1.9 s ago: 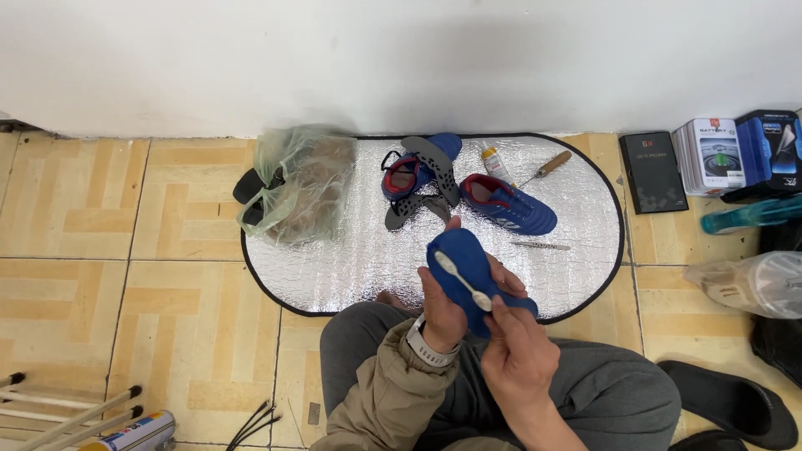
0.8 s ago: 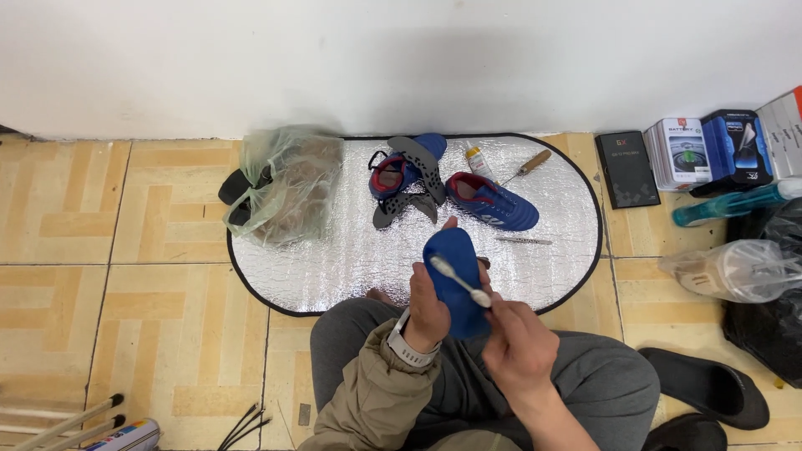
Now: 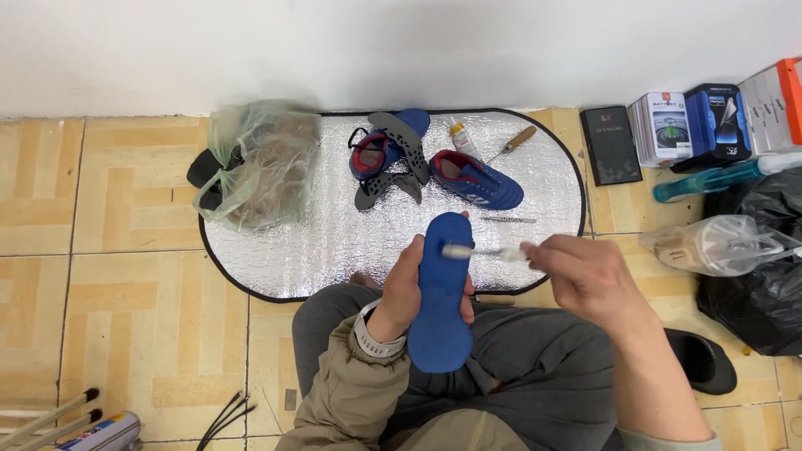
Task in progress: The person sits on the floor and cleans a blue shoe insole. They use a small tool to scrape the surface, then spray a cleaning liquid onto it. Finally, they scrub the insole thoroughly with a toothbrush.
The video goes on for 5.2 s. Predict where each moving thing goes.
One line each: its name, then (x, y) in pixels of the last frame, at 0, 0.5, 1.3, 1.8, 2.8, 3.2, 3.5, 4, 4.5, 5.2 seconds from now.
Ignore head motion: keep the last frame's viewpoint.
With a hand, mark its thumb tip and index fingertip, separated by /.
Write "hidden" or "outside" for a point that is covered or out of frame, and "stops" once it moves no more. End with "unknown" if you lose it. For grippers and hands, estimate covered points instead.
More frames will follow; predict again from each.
blue shoe insole: (442, 292) (451, 296) (459, 282) (482, 295) (515, 261) (499, 261) (482, 263) (486, 269) (488, 250) (490, 208)
white and blue toothbrush: (501, 253) (506, 249) (569, 227) (541, 240) stops
teal spray bottle with white nozzle: (724, 178) (724, 178) (724, 178) outside (792, 346) outside outside outside (721, 245) (750, 158)
left hand: (414, 225)/(475, 284) (429, 232)/(475, 287) (425, 218)/(478, 258) (457, 252)/(487, 250) (482, 222)/(523, 227) (445, 212)/(503, 208) (426, 213)/(477, 203) (434, 217)/(488, 215) (449, 200)/(491, 202) (461, 182)/(494, 172)
right hand: (545, 244)/(530, 268) (552, 242)/(529, 263) (576, 243)/(577, 239) (719, 156)/(789, 170) (613, 338)/(617, 309) (552, 379)/(543, 345) (547, 381)/(539, 351) (552, 385)/(542, 357) (694, 211)/(731, 210) (753, 150)/outside

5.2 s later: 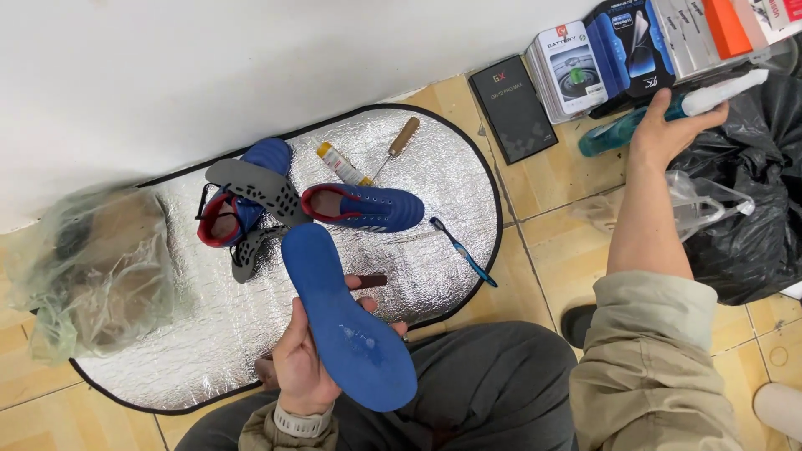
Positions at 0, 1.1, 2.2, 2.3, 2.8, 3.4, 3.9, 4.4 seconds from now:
blue shoe insole: (342, 321) (307, 396) (313, 382) (316, 385) (309, 386) (264, 385) (260, 380) (265, 370)
white and blue toothbrush: (464, 253) (460, 269) outside (353, 430) (338, 395) outside outside outside
teal spray bottle with white nozzle: (664, 114) (611, 188) stops
left hand: (296, 301)/(338, 268) (262, 384)/(310, 331) (275, 368)/(291, 318) (278, 369)/(293, 322) (273, 388)/(271, 332) (245, 400)/(241, 342) (242, 399)/(238, 343) (242, 389)/(223, 335)
right hand: (668, 98)/(727, 98) (477, 279)/(465, 269) (384, 432)/(399, 446) (398, 412)/(397, 420) (370, 396)/(369, 394) outside outside outside/(351, 448)

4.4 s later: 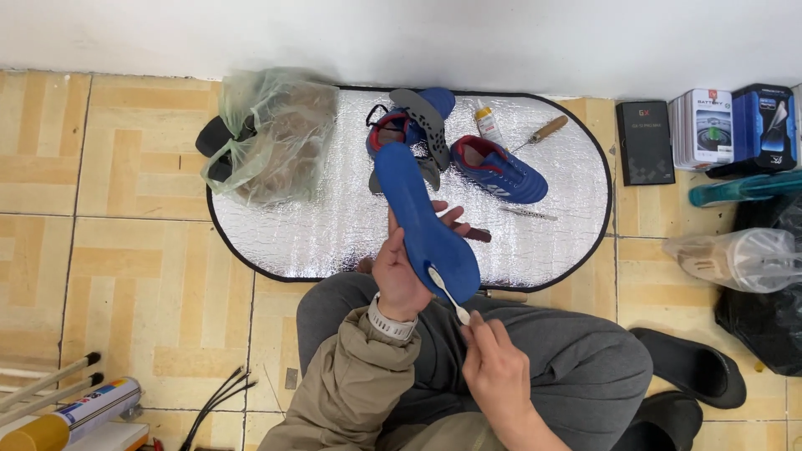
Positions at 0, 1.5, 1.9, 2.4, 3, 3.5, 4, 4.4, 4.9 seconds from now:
blue shoe insole: (422, 227) (429, 230) (430, 227) (427, 227) (446, 232) (428, 225) (452, 252) (483, 328) (482, 321)
white and blue toothbrush: (457, 309) (478, 293) (480, 272) (493, 276) (490, 264) (486, 260) (519, 264) (549, 249) (561, 304)
left hand: (402, 232)/(398, 187) (411, 231)/(402, 191) (413, 226)/(405, 185) (404, 227)/(399, 188) (426, 234)/(424, 193) (409, 228)/(401, 185) (448, 275)/(423, 225) (447, 325)/(480, 290) (459, 281)/(514, 275)
right hand: (464, 325)/(465, 317) (480, 308)/(489, 299) (484, 286)/(494, 278) (498, 289)/(506, 280) (500, 274)/(503, 267) (495, 270)/(496, 264) (532, 271)/(511, 267) (562, 254)/(546, 260) (569, 322)/(568, 310)

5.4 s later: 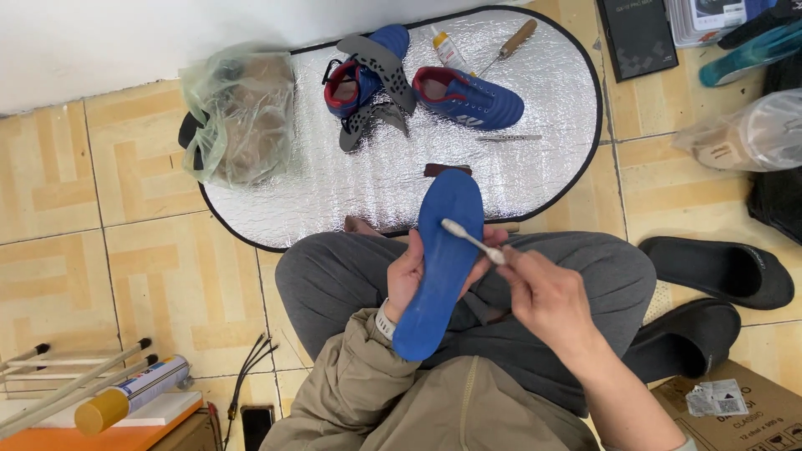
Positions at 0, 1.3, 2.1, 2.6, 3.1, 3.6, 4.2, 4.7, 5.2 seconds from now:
blue shoe insole: (442, 263) (449, 275) (427, 274) (426, 283) (426, 281) (424, 275) (440, 278) (442, 268) (453, 248)
white and blue toothbrush: (489, 251) (486, 252) (533, 234) (526, 251) (502, 274) (523, 237) (510, 236) (524, 226) (488, 253)
left hand: (409, 228)/(476, 219) (426, 234)/(482, 244) (420, 233)/(479, 247) (426, 239)/(481, 234) (418, 235)/(467, 280) (416, 230)/(461, 279) (422, 239)/(473, 272) (416, 241)/(473, 234) (452, 221)/(471, 184)
right hand: (499, 263)/(497, 260) (500, 263)/(496, 260) (551, 230)/(550, 238) (545, 234)/(534, 243) (519, 258)/(510, 265) (549, 229)/(535, 236) (525, 241)/(520, 240) (530, 235)/(534, 229) (498, 257)/(498, 258)

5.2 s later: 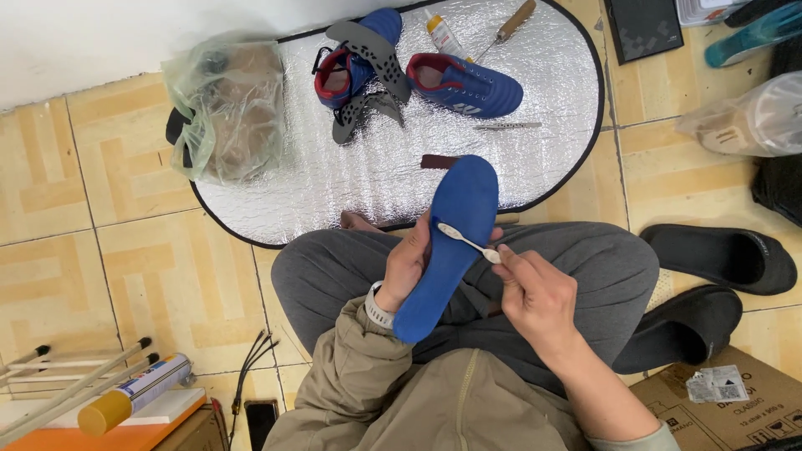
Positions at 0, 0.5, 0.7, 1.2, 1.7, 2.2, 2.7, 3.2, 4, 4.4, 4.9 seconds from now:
blue shoe insole: (449, 248) (436, 231) (432, 234) (428, 241) (427, 248) (440, 261) (438, 258) (442, 262) (438, 262) (429, 255) (419, 245)
white and blue toothbrush: (485, 252) (474, 278) (476, 266) (448, 256) (436, 247) (437, 249) (448, 268) (471, 232) (465, 224) (432, 268) (435, 272)
left hand: (448, 221)/(466, 181) (382, 186)/(449, 173) (372, 207)/(437, 179) (379, 232)/(425, 179) (378, 239)/(432, 193) (397, 246)/(443, 219) (392, 242)/(449, 217) (400, 249)/(436, 224) (401, 255)/(432, 222) (386, 239)/(438, 207) (373, 230)/(425, 197)
right hand: (495, 255)/(495, 257) (491, 279)/(488, 285) (489, 274)/(483, 273) (465, 274)/(464, 254) (453, 263)/(453, 247) (441, 262)/(446, 247) (462, 285)/(463, 271) (481, 253)/(484, 241) (466, 242)/(471, 237) (444, 286)/(445, 270) (446, 293)/(447, 279)

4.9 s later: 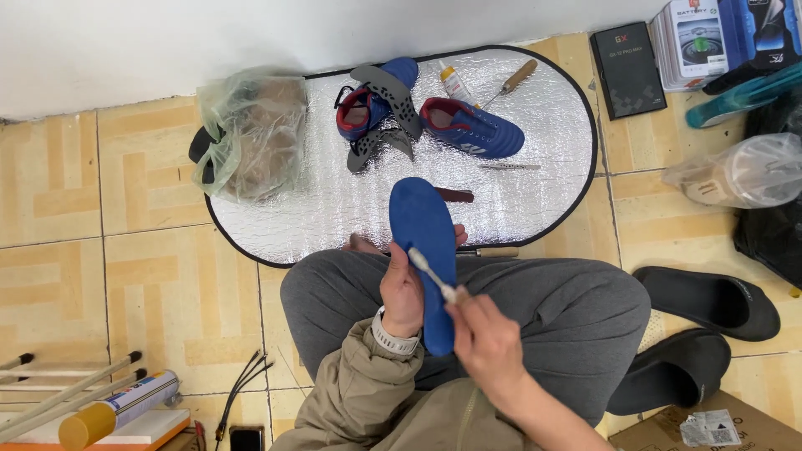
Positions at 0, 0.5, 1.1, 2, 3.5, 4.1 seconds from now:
blue shoe insole: (430, 261) (413, 251) (394, 238) (413, 254) (422, 299) (420, 309)
white and blue toothbrush: (444, 287) (450, 299) (445, 327) (469, 261) (488, 275) (506, 252)
left hand: (389, 244)/(437, 218) (369, 239)/(412, 205) (348, 233)/(384, 190) (370, 239)/(412, 205) (405, 240)/(461, 255) (405, 238)/(475, 246)
right hand: (454, 307)/(455, 293) (462, 317)/(459, 304) (457, 341)/(455, 326) (486, 282)/(483, 264) (496, 268)/(499, 269) (516, 242)/(521, 249)

